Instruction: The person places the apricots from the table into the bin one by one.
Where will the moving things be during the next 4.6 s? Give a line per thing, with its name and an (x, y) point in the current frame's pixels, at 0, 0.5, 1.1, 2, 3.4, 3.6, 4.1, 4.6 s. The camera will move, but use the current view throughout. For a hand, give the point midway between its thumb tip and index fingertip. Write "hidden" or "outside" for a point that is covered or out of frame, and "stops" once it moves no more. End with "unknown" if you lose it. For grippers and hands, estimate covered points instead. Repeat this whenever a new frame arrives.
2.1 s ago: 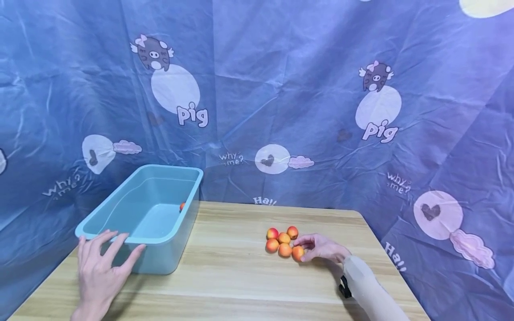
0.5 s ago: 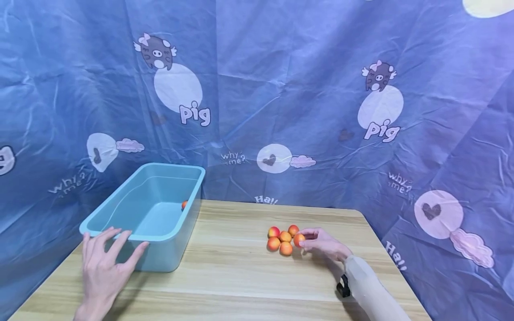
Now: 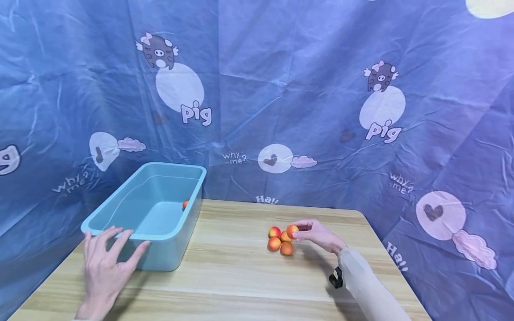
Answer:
orange-red apricot: (292, 231) (278, 221) (262, 217) (241, 212) (186, 199) (181, 200) hidden hidden
right hand: (296, 236) (282, 226) (267, 220) (244, 214) (186, 201) (183, 202) stops

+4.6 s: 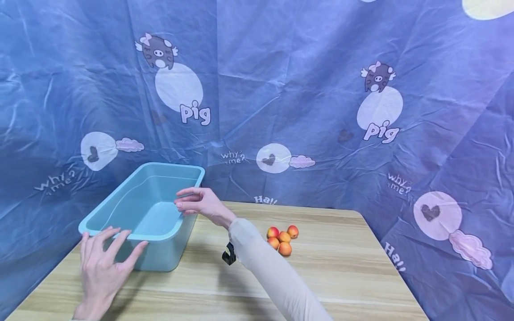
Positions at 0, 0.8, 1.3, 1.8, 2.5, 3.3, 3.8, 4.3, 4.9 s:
right hand: (180, 203) (207, 212) (229, 217) (252, 215) (278, 215) (300, 216) (301, 225) (299, 229) (297, 234)

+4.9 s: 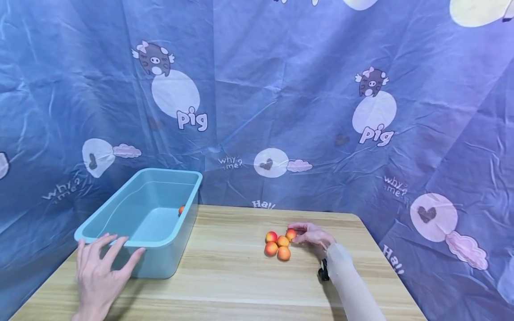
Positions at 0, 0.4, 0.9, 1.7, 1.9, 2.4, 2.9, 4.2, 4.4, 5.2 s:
orange-red apricot: (291, 235) (291, 234) (292, 232) (292, 224) (290, 221) (281, 217) (272, 215) (246, 211) (245, 209) (221, 207)
right hand: (296, 238) (296, 238) (297, 235) (297, 225) (294, 222) (285, 220) (277, 217) (251, 212) (249, 211) (223, 209)

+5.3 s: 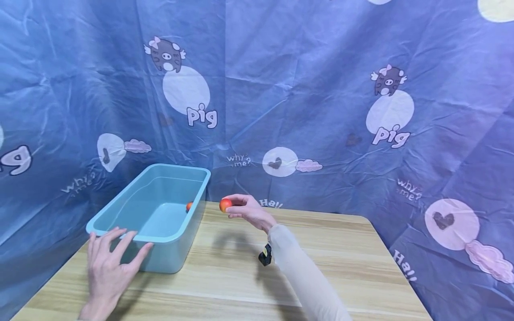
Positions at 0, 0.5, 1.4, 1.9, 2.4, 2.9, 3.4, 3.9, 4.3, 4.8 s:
orange-red apricot: (226, 205) (211, 207) (188, 203) (184, 202) (164, 216) (142, 231) stops
right hand: (228, 207) (211, 209) (189, 205) (185, 205) (183, 206) (187, 206) (198, 205) (218, 212) (236, 218) (252, 220)

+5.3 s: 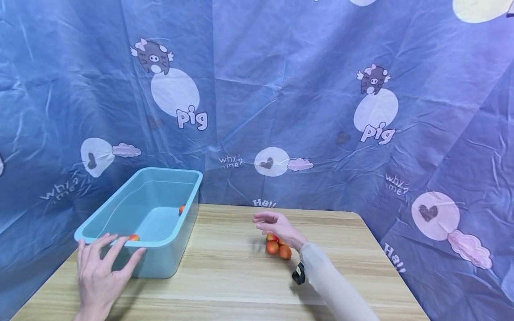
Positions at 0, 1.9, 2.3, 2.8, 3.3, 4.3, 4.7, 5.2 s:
orange-yellow apricot: hidden (288, 256) (287, 257) (288, 259) (287, 256) (284, 246) (275, 241) (261, 235)
right hand: (260, 223) (291, 255) (292, 258) (292, 262) (292, 261) (288, 249) (281, 244) (264, 237)

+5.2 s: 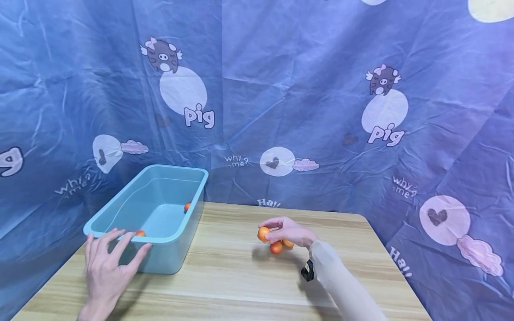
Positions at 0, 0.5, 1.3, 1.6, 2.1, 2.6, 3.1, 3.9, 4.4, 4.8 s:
orange-yellow apricot: (264, 234) (253, 229) (222, 220) (211, 211) (197, 206) (186, 206) (181, 207) hidden hidden hidden
right hand: (267, 235) (254, 230) (223, 221) (212, 212) (196, 207) (186, 206) (180, 208) (183, 207) (183, 210) (187, 209)

